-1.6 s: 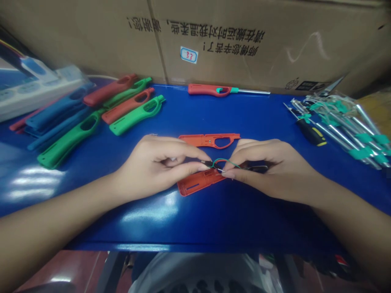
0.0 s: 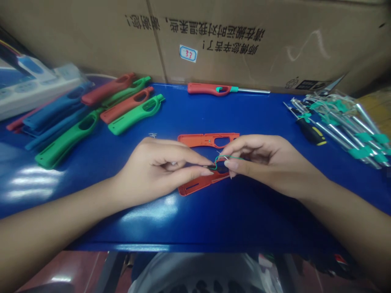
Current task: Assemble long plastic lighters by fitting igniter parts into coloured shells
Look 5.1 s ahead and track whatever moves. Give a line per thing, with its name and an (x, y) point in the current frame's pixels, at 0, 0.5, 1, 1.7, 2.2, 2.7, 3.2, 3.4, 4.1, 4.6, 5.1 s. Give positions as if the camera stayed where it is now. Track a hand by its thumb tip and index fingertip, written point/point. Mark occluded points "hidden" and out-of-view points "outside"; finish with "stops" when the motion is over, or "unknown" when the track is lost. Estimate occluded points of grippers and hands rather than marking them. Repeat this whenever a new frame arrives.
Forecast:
black piezo igniter with green and white wires: (213, 168) (214, 170) (213, 167) (212, 170) (215, 170) (214, 171) (213, 172) (214, 172) (215, 172) stops
right hand: (222, 166)/(219, 160) (226, 170)/(217, 166) (230, 174)/(227, 175) (230, 153)/(231, 154) (229, 170)/(225, 176) (230, 173)/(225, 180) (232, 175)/(226, 183) (234, 174)/(228, 183) (231, 174)/(228, 181) (232, 173)/(230, 181) (229, 175)/(224, 179)

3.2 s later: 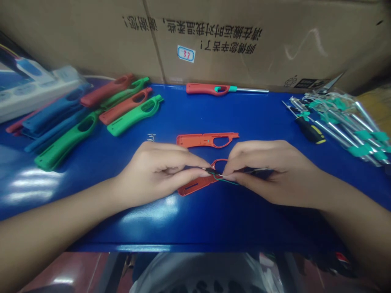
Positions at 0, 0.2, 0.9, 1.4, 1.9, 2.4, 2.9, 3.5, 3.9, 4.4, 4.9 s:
black piezo igniter with green and white wires: (212, 172) (212, 172) (213, 172) (214, 173) (214, 175) (215, 178) (217, 189) (218, 195) (216, 182) (219, 180) (220, 180)
left hand: (207, 175)/(213, 171) (206, 176)/(212, 171) (208, 174)/(214, 169) (209, 176)/(214, 171) (212, 180)/(213, 172) (212, 184)/(214, 177) (211, 193)/(215, 186) (208, 197)/(218, 194) (214, 188)/(211, 184) (215, 186)/(216, 177) (210, 184)/(216, 182)
right hand: (231, 174)/(225, 182) (232, 174)/(227, 182) (230, 174)/(226, 180) (231, 172)/(228, 180) (228, 175)/(222, 178) (232, 172)/(222, 180) (229, 182)/(224, 191) (220, 194)/(215, 196) (221, 188)/(218, 187) (221, 188)/(221, 186) (221, 189)/(218, 185)

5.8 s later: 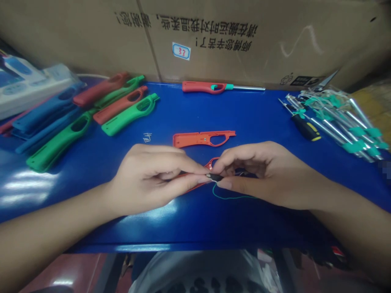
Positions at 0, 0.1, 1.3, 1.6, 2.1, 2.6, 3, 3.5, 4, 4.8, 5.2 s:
black piezo igniter with green and white wires: (215, 177) (215, 176) (214, 170) (213, 168) (212, 165) (212, 169) (214, 171) (216, 170) (218, 173) stops
small white igniter cap: hidden hidden (167, 168) (167, 166) (165, 165) (169, 169) (171, 168) (170, 173) (170, 174) (172, 175) (180, 169)
left hand: (208, 181)/(208, 177) (208, 180)/(208, 176) (208, 174)/(209, 167) (205, 171)/(206, 164) (205, 167)/(205, 163) (208, 174)/(207, 169) (208, 176)/(209, 169) (209, 175)/(214, 167) (209, 175)/(215, 172) (210, 177)/(216, 174) (210, 179)/(215, 175)
right hand: (218, 185)/(211, 177) (217, 184)/(212, 177) (218, 179)/(215, 169) (217, 176)/(213, 166) (214, 174)/(215, 166) (213, 179)/(213, 174) (213, 182)/(213, 177) (218, 183)/(217, 178) (214, 186)/(217, 177) (214, 187)/(218, 184) (213, 187)/(217, 190)

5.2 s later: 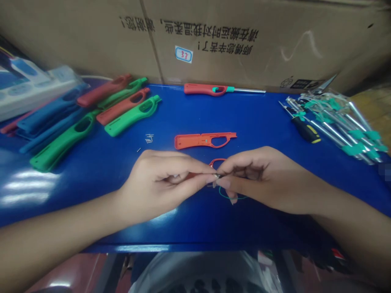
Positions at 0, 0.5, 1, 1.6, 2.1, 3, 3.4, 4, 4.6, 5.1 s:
black piezo igniter with green and white wires: (219, 176) (222, 172) (220, 165) (218, 166) (219, 168) (222, 174) (221, 176) stops
small white igniter cap: (182, 170) (192, 164) (201, 158) (211, 163) hidden hidden hidden hidden hidden hidden
left hand: (212, 180)/(217, 176) (192, 160)/(217, 155) (211, 164)/(213, 156) (212, 168)/(215, 158) (215, 170)/(222, 166) (216, 177)/(226, 176) stops
right hand: (215, 188)/(219, 191) (215, 185)/(228, 194) (215, 175)/(227, 187) (215, 182)/(222, 186) (216, 179)/(220, 187) (217, 184)/(226, 197) (220, 183)/(222, 200) stops

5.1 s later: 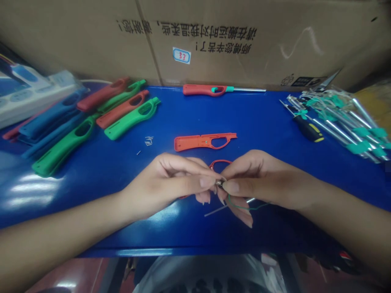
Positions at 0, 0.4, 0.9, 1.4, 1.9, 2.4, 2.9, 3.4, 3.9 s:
black piezo igniter with green and white wires: (221, 182) (220, 180) (219, 178) (217, 168) (218, 164) (218, 165) (219, 167) (219, 180) (220, 190)
small white igniter cap: hidden hidden hidden (210, 162) (212, 163) (211, 163) (211, 167) (213, 179) hidden
left hand: (217, 182)/(225, 183) (217, 181)/(225, 181) (216, 178)/(221, 180) (213, 166)/(211, 154) (210, 167)/(211, 156) (210, 169)/(211, 157) (211, 171)/(213, 164) (213, 183)/(222, 178) (211, 188)/(231, 191)
right hand: (221, 189)/(220, 206) (222, 185)/(220, 205) (218, 182)/(220, 199) (213, 177)/(221, 191) (216, 170)/(219, 186) (217, 170)/(217, 184) (217, 172)/(221, 191) (216, 199)/(227, 203) (214, 191)/(215, 205)

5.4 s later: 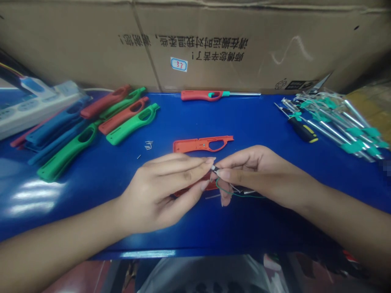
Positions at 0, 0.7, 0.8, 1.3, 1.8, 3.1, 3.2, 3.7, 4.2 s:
black piezo igniter with green and white wires: (218, 170) (213, 176) (213, 173) (213, 172) (211, 173) (209, 170) (210, 171) stops
small white igniter cap: (213, 168) (207, 173) (205, 171) (204, 170) (202, 172) (200, 171) (201, 173) stops
left hand: (202, 185)/(226, 168) (204, 178)/(207, 176) (202, 175)/(206, 173) (204, 177)/(206, 169) (206, 181)/(208, 171) (206, 175)/(208, 174) (206, 177)/(209, 175) stops
right hand: (211, 179)/(219, 193) (216, 181)/(212, 195) (214, 184)/(213, 194) (212, 188)/(216, 188) (210, 189)/(216, 192) (214, 187)/(217, 189) (212, 185)/(215, 188) (214, 181)/(217, 187) (223, 178)/(221, 192)

